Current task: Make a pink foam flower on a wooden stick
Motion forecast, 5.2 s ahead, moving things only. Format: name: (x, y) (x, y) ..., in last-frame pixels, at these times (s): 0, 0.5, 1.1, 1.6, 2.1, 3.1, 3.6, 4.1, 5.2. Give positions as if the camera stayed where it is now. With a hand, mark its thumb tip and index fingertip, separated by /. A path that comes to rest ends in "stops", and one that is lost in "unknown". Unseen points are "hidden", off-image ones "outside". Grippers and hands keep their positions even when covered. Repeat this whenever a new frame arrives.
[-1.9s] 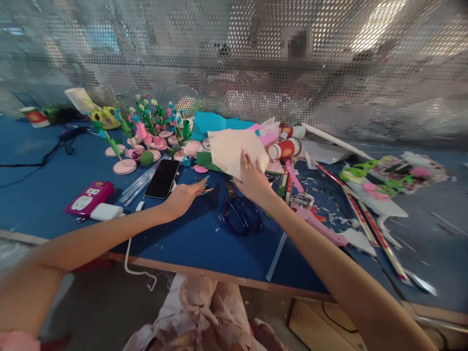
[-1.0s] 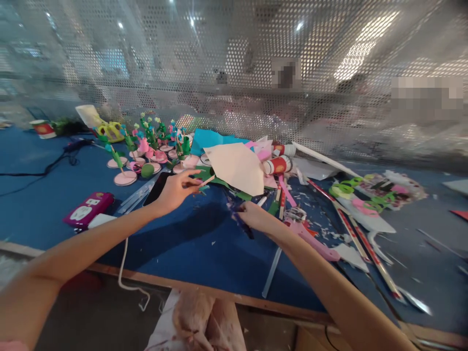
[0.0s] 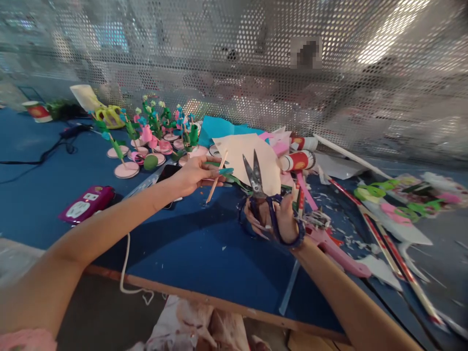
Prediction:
blue-handled scissors: (262, 199) (264, 201) (262, 204) (261, 203) (244, 213) (243, 232) stops
wooden stick: (217, 176) (219, 182) (215, 180) (208, 176) (203, 152) (199, 177) (193, 171) (202, 174) (215, 175)
cream foam sheet: (247, 161) (247, 161) (247, 161) (247, 161) (247, 161) (245, 149) (251, 154) stops
dark green foam sheet: (228, 178) (228, 178) (228, 178) (228, 178) (228, 178) (234, 166) (230, 172) stops
left hand: (220, 173)/(221, 162) (226, 178)/(223, 163) (228, 182)/(224, 162) (219, 172)/(225, 152) (207, 149)/(207, 147) (206, 175)/(205, 176) (199, 170)/(196, 170) (212, 173)/(206, 173) (234, 197)/(231, 177)
right hand: (291, 188)/(248, 210) (275, 199)/(249, 208) (264, 212)/(252, 216) (249, 203)/(256, 207) (248, 220)/(252, 212) (248, 164)/(247, 164) (216, 180)/(225, 172) (224, 177)/(229, 176) (240, 189)/(232, 195)

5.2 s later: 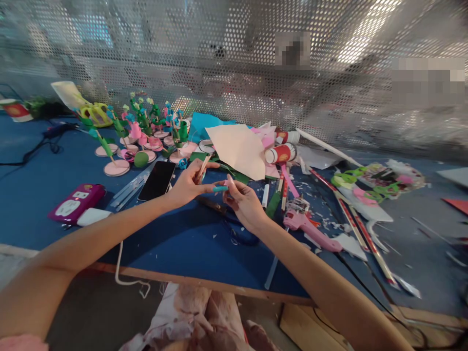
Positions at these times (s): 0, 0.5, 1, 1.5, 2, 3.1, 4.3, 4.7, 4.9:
wooden stick: (203, 168) (204, 180) (196, 181) (192, 181) (200, 189) (206, 204) (189, 186) stops
small pink foam flower: (229, 179) (217, 185) (216, 181) (210, 189) hidden hidden (212, 185) stops
pink hot glue gun: (306, 225) (306, 225) (306, 225) (306, 225) (306, 225) (306, 225) (305, 225) (309, 208) (311, 198)
left hand: (221, 187)/(219, 170) (220, 189)/(216, 188) (220, 186)/(219, 182) (216, 193)/(210, 192) (221, 192)/(217, 196) (220, 195)/(215, 207) (216, 188)/(215, 182) stops
right hand: (226, 180)/(220, 186) (233, 177)/(217, 192) (307, 231)/(320, 222) (229, 197)/(225, 188) (226, 194)/(227, 205) (223, 199)/(224, 213) (304, 242)/(321, 227) unknown

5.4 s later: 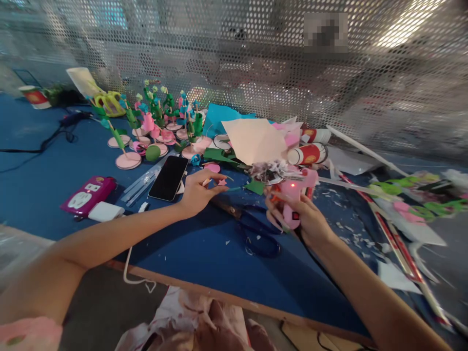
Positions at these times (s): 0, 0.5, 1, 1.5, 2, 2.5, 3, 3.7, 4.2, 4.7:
wooden stick: (205, 182) (211, 185) (211, 185) (211, 185) (211, 185) (210, 185) (205, 186) (204, 191) (210, 191) (214, 187)
small pink foam flower: (222, 182) (224, 186) (224, 187) (224, 187) (223, 188) (224, 187) (227, 187) (227, 189) (234, 190) (270, 180)
pink hot glue gun: (292, 189) (282, 200) (276, 201) (276, 202) (275, 203) (311, 208) (331, 207) (341, 227) stops
left hand: (231, 187)/(226, 180) (235, 193)/(226, 185) (235, 194)/(226, 185) (235, 192)/(223, 187) (233, 191)/(223, 188) (234, 191)/(225, 188) (235, 197)/(233, 184) (233, 197)/(232, 183) (238, 199)/(237, 181) (230, 177)/(221, 177)
right hand: (279, 195)/(273, 198) (267, 209)/(265, 222) (262, 212)/(248, 205) (260, 213)/(247, 204) (258, 214)/(248, 205) (313, 220)/(315, 212) (319, 208)/(320, 205) (232, 181)/(231, 197) (242, 181)/(234, 197) (279, 171)/(266, 191)

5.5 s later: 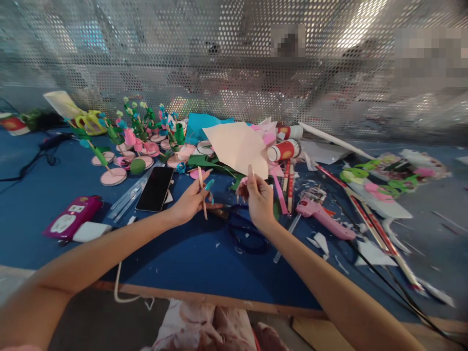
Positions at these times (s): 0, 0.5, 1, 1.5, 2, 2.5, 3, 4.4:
wooden stick: (203, 192) (206, 195) (212, 198) (219, 196) (222, 195) (223, 194) (224, 194) (221, 191)
small pink foam flower: (244, 181) (240, 182) (236, 185) (232, 187) (231, 185) (231, 185) (232, 184) (240, 182)
left hand: (214, 188)/(212, 172) (217, 190)/(217, 176) (221, 196)/(223, 175) (222, 203)/(229, 182) (221, 205)/(232, 184) (219, 203)/(232, 182) (220, 203)/(235, 184) (206, 190)/(209, 187)
right hand: (250, 172)/(244, 188) (245, 175)/(238, 188) (240, 176)/(237, 191) (235, 178)/(234, 195) (234, 181)/(234, 197) (232, 182)/(234, 198) (232, 181)/(237, 200) (241, 175)/(238, 190)

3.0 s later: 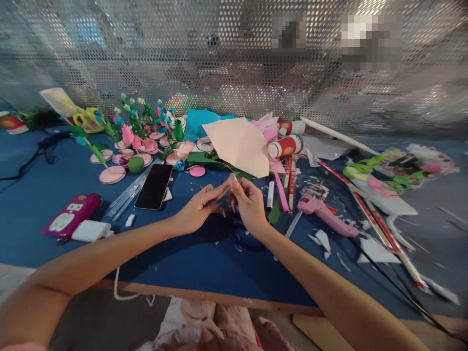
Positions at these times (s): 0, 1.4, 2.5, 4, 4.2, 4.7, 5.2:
small pink foam flower: (231, 181) (240, 179) (241, 178) (238, 181) stops
left hand: (219, 201)/(234, 181) (205, 188)/(208, 185) (207, 153)/(201, 161) (227, 191)/(225, 190) (226, 192)/(226, 191) (230, 193)/(230, 186) (235, 205)/(229, 179)
right hand: (232, 179)/(237, 198) (241, 172)/(238, 188) (244, 171)/(239, 188) (239, 174)/(235, 187) (239, 174)/(238, 189) (238, 174)/(237, 189) (236, 176)/(238, 191)

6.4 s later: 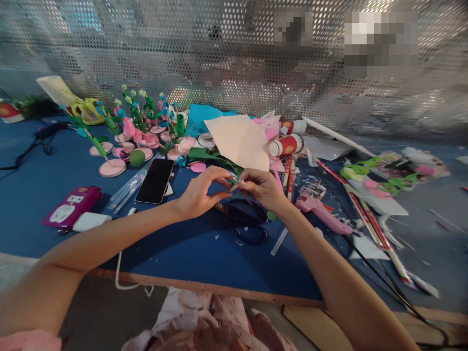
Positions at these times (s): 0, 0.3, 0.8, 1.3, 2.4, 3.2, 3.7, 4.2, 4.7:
wooden stick: (230, 190) (229, 191) (228, 190) (221, 191) (221, 199) (223, 204) (222, 208) (226, 198) (223, 194)
small pink foam flower: (239, 181) (239, 182) (239, 181) (237, 176) (237, 181) (233, 176) (232, 179) (236, 175) (235, 172)
left hand: (232, 196)/(230, 177) (232, 194)/(231, 178) (231, 192)/(230, 176) (229, 185)/(220, 166) (232, 188)/(222, 156) (232, 185)/(215, 152) (231, 189)/(215, 149) (231, 197)/(221, 175) (228, 193)/(221, 172)
right hand: (237, 182)/(240, 188) (237, 183)/(240, 188) (237, 180)/(241, 188) (256, 172)/(246, 183) (236, 185)/(235, 190) (258, 168)/(242, 180) (230, 181)/(228, 178) (234, 174)/(233, 175) (234, 173)/(232, 175)

